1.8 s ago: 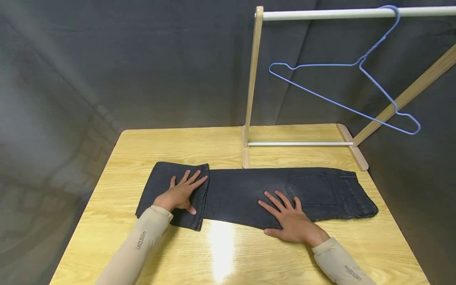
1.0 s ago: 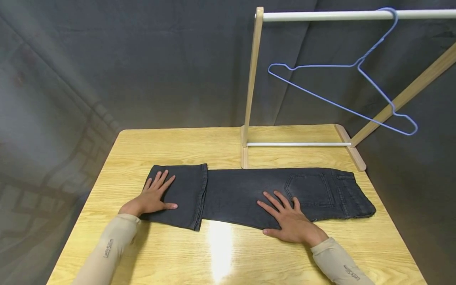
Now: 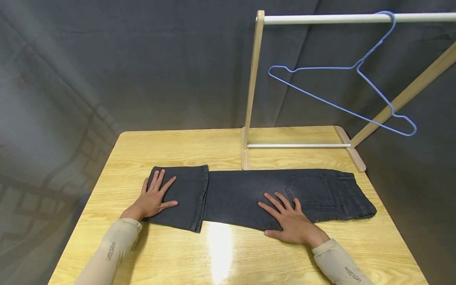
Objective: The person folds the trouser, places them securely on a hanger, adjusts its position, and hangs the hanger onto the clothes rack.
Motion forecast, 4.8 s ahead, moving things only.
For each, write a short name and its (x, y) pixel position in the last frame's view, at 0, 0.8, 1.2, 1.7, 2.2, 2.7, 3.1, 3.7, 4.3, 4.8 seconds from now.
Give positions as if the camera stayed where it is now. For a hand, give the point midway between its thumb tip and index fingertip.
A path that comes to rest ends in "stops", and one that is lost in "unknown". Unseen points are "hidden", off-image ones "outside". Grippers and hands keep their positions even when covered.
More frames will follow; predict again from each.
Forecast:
left hand: (176, 192) (171, 190) (172, 191) (174, 185) (174, 184) (173, 189) (173, 189) (172, 189) (179, 208) (176, 216)

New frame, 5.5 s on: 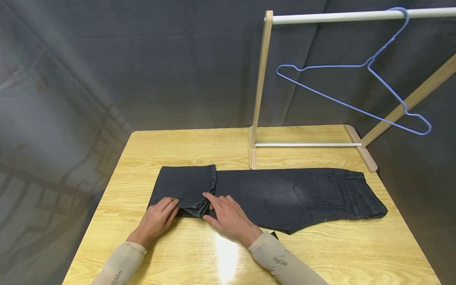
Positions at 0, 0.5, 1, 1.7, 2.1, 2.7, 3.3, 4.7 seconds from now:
dark denim trousers: (261, 197) (261, 197) (265, 198) (274, 196) (275, 196) (275, 197) (255, 201) (258, 201)
left hand: (179, 208) (183, 214) (168, 206) (182, 209) (190, 211) (185, 192) (165, 199) (176, 212)
right hand: (204, 208) (201, 204) (209, 199) (257, 206) (267, 217) (270, 207) (270, 205) (251, 198)

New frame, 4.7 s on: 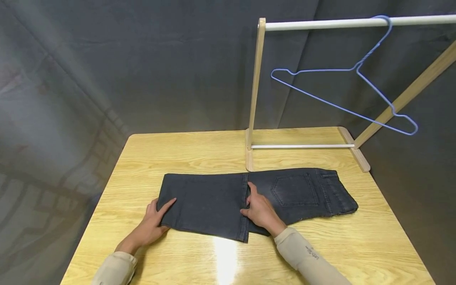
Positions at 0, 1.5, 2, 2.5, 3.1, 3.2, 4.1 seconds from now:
dark denim trousers: (255, 201) (257, 199) (259, 198) (263, 198) (269, 198) stops
left hand: (174, 213) (187, 217) (191, 216) (183, 211) (183, 209) (186, 209) (189, 210)
right hand: (248, 199) (244, 200) (251, 198) (256, 193) (288, 186) (293, 186) (301, 185)

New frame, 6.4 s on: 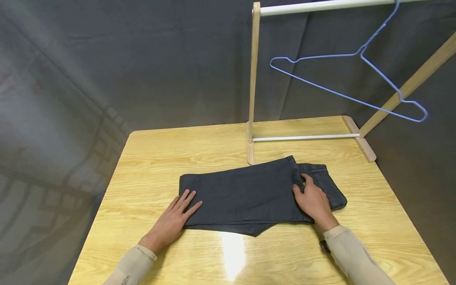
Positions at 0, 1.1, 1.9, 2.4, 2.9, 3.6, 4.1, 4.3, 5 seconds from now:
left hand: (192, 211) (193, 208) (182, 205) (187, 206) (189, 208) (202, 197) (202, 191) (201, 193) (217, 194)
right hand: (304, 180) (313, 176) (304, 177) (319, 178) (330, 177) (297, 184) (293, 185) (294, 185) (291, 180)

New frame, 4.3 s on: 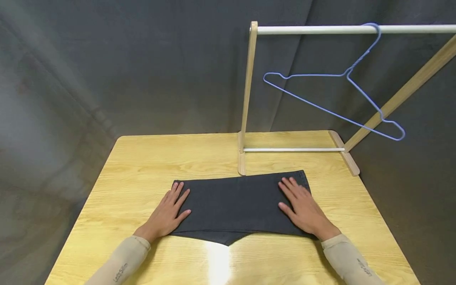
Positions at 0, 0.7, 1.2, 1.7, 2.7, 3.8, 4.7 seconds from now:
left hand: (191, 202) (207, 203) (237, 190) (241, 198) unknown

